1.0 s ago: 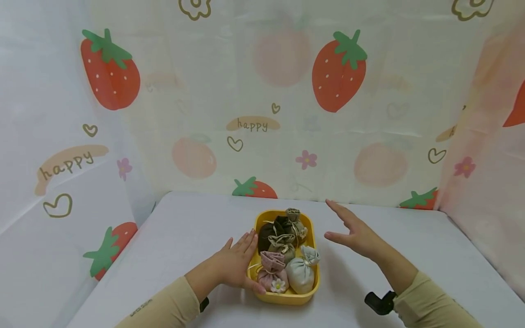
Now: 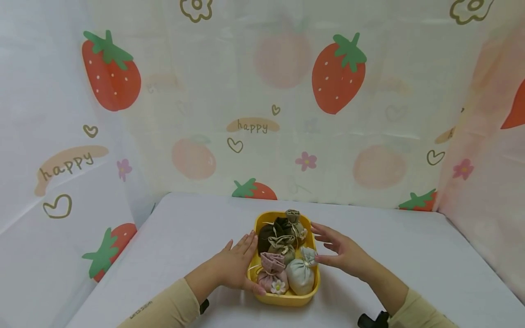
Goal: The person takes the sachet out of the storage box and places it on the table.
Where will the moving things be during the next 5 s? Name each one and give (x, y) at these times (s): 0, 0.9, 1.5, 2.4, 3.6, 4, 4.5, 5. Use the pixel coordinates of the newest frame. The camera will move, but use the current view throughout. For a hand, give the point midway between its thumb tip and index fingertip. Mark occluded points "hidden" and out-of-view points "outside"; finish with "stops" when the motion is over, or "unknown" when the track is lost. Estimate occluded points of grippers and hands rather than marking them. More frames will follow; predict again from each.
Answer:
pale grey-white sachet: (301, 273) (301, 274) (301, 275) (302, 270) (311, 254) (319, 248) (334, 235) (344, 235)
right hand: (304, 234) (299, 248) (300, 253) (301, 249) (310, 231) (317, 224) (331, 215) (339, 216)

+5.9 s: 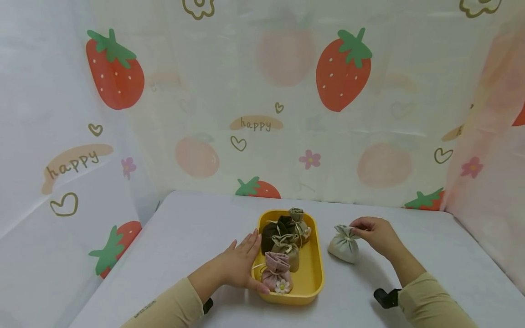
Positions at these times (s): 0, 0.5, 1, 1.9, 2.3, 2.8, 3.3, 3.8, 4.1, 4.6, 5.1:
right hand: (340, 224) (340, 221) (341, 220) (326, 214) (309, 219) (290, 236) (282, 250) (279, 257) stops

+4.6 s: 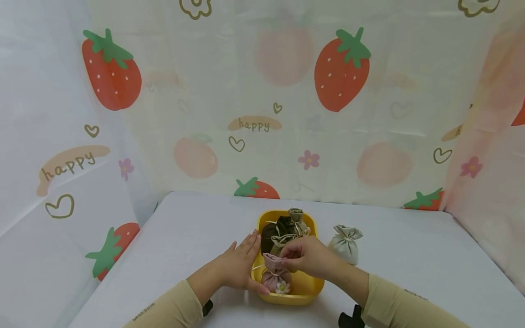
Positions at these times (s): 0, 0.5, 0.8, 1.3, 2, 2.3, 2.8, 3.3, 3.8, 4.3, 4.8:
pink sachet with white flower: (276, 274) (279, 273) (280, 271) (287, 259) (306, 240) (320, 232) (343, 223) (359, 218) (378, 212) (386, 216) (385, 229)
right hand: (275, 257) (277, 254) (280, 250) (290, 238) (309, 220) (322, 213) (344, 205) (362, 200) (382, 193) (389, 197) (386, 208)

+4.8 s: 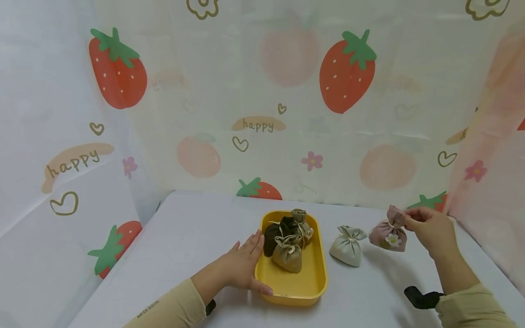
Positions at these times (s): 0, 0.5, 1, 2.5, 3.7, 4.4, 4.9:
pink sachet with white flower: (389, 231) (382, 242) (377, 248) (382, 250) stops
right hand: (389, 210) (381, 220) (373, 227) (375, 210) (314, 205) (288, 213) (285, 215)

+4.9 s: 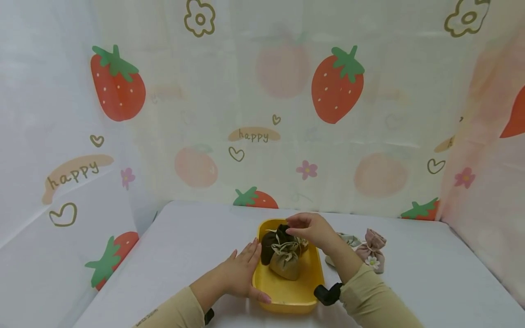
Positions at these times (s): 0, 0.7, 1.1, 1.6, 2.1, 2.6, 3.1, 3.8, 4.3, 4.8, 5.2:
olive-tan sachet: (285, 261) (285, 261) (286, 261) (286, 260) (290, 257) (293, 246) (306, 236) (355, 220) (390, 220) (400, 226) (403, 236)
right hand: (281, 222) (279, 238) (284, 241) (285, 238) (287, 234) (292, 222) (306, 212) (354, 197) (388, 197) (400, 204) (402, 215)

